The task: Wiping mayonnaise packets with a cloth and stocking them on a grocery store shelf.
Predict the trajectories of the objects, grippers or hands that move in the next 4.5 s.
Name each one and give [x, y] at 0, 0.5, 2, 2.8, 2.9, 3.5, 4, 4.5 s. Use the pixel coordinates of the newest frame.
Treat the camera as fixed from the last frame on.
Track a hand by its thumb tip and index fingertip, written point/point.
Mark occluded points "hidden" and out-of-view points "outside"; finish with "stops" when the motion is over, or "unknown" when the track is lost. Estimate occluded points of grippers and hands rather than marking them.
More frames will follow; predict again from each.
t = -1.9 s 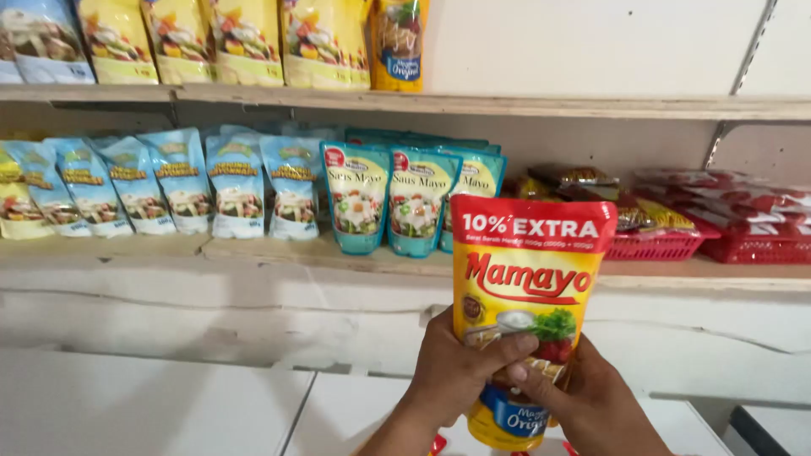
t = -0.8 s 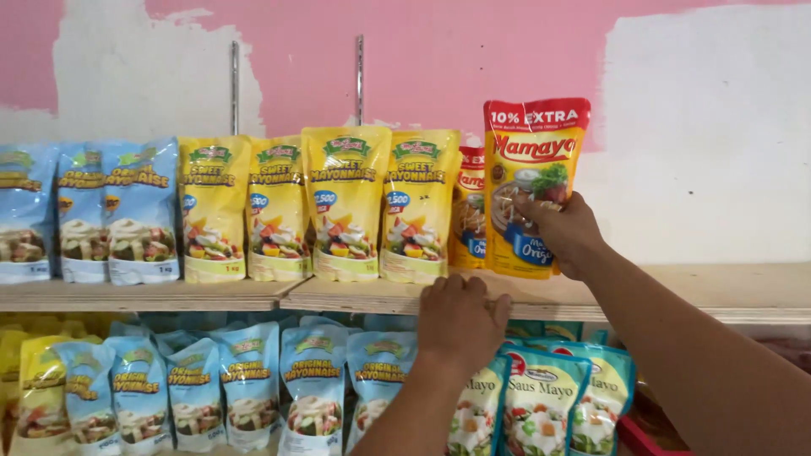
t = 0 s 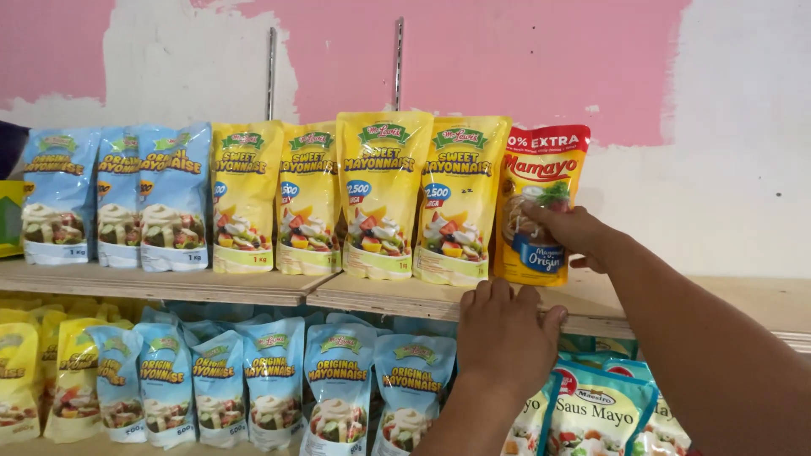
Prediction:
yellow and red Mamayo mayonnaise pouch: [540, 205] [538, 202] [556, 199] hidden hidden hidden hidden hidden
left hand: [562, 310]/[532, 305] [558, 302]/[523, 245] [562, 293]/[528, 298] outside outside outside outside outside
right hand: [524, 202]/[534, 225] [533, 254]/[543, 229] [597, 330]/[614, 279] unknown

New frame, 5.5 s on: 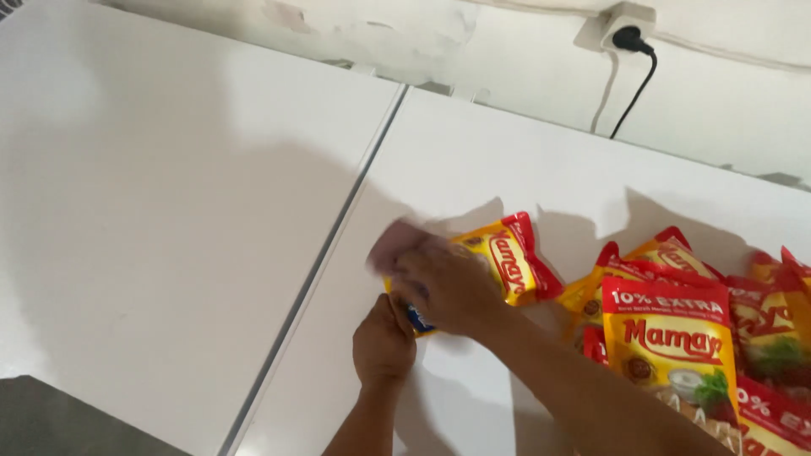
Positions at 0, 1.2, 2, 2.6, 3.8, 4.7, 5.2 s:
yellow and red Mamayo mayonnaise pouch: [479, 270] [450, 277] [469, 249] [452, 258] [434, 259] [570, 330] [770, 399]
small pale purple cloth: [398, 246] [499, 253] [399, 254] [377, 249] [510, 238] [553, 439] [527, 372]
left hand: [396, 298]/[400, 320] [439, 340]/[416, 307] [408, 276]/[395, 280] [389, 265]/[400, 270] [391, 260]/[395, 288] [505, 320]/[543, 323] [713, 450]/[691, 380]
right hand: [421, 265]/[422, 240] [520, 249]/[533, 247] [392, 272]/[401, 239] [407, 254]/[397, 237] [499, 260]/[514, 250] [644, 301]/[546, 295] outside/[723, 289]

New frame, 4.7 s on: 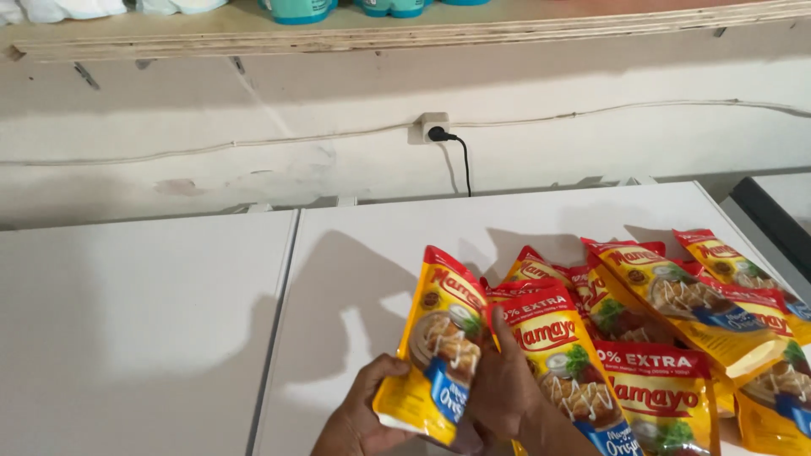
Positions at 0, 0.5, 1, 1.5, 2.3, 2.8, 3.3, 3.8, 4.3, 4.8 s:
yellow and red Mamayo mayonnaise pouch: [440, 348] [548, 341] [662, 174] outside hidden outside outside outside outside outside
small pale purple cloth: [466, 437] [428, 383] stops
left hand: [408, 361]/[442, 352] [560, 390]/[543, 349] [648, 252]/[621, 201] outside outside outside outside outside outside outside
right hand: [494, 306]/[438, 329] [561, 258]/[531, 279] [673, 82]/[596, 127] outside unknown

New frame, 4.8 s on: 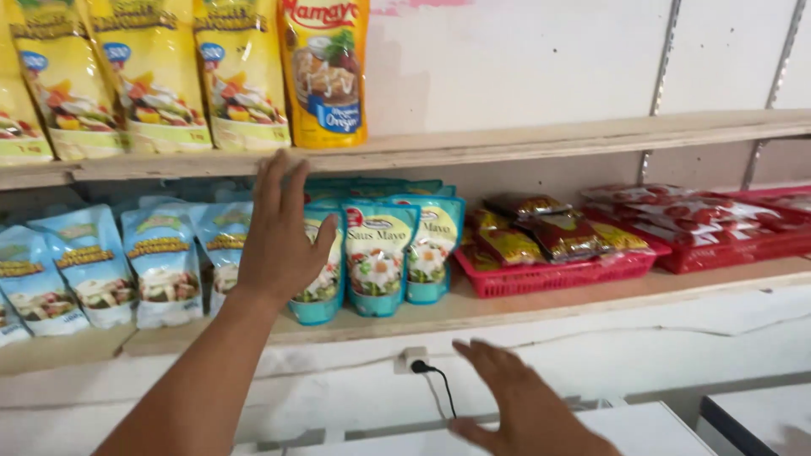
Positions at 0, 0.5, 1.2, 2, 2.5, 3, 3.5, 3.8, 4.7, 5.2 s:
left hand: [339, 225]/[314, 181] outside outside outside outside outside outside outside outside outside
right hand: [458, 427]/[461, 349] outside outside outside outside outside outside outside outside outside

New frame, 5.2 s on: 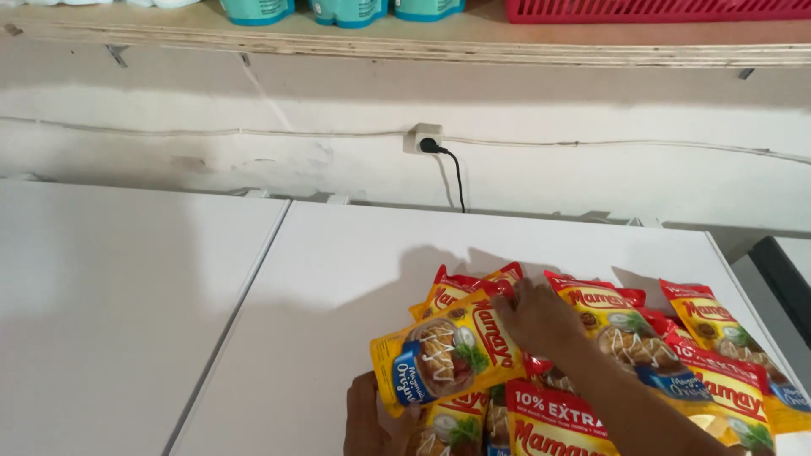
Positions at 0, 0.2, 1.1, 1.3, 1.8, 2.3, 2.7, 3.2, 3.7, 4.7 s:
yellow and red Mamayo mayonnaise pouch: [450, 352] [454, 353] [447, 373] [458, 371] [458, 365] [460, 369] [466, 355] [445, 370] [452, 346] [616, 277]
small pale purple cloth: [504, 298] [515, 297] [458, 349] [475, 312] [495, 309] [531, 321] [516, 398] [469, 360] [482, 427] hidden
left hand: [402, 394]/[389, 379] [403, 399]/[398, 378] [378, 359]/[402, 367] [385, 357]/[405, 359] [377, 361]/[397, 366] [380, 354]/[366, 356] [448, 385]/[449, 331] [431, 351]/[459, 350] [435, 333]/[458, 313] [625, 332]/[607, 286]
right hand: [503, 302]/[522, 297] [508, 305]/[515, 288] [476, 344]/[472, 320] [486, 325]/[481, 300] [498, 319]/[496, 299] [530, 326]/[543, 318] [526, 406]/[529, 395] [495, 365]/[487, 338] [496, 440]/[491, 402] [697, 180]/[619, 207]

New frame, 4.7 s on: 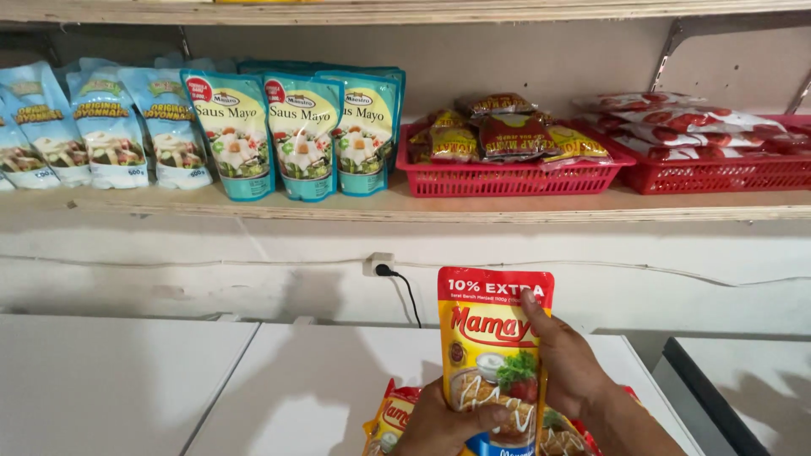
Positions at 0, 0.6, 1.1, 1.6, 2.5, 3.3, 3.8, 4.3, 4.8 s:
yellow and red Mamayo mayonnaise pouch: [494, 367] [474, 103] outside outside outside outside outside outside outside
left hand: [504, 414]/[497, 377] [459, 104]/[454, 105] outside outside/[292, 9] outside/[287, 5] outside/[282, 7] outside/[283, 0] outside outside
right hand: [528, 292]/[491, 313] [501, 92]/[482, 112] outside outside outside outside outside outside outside

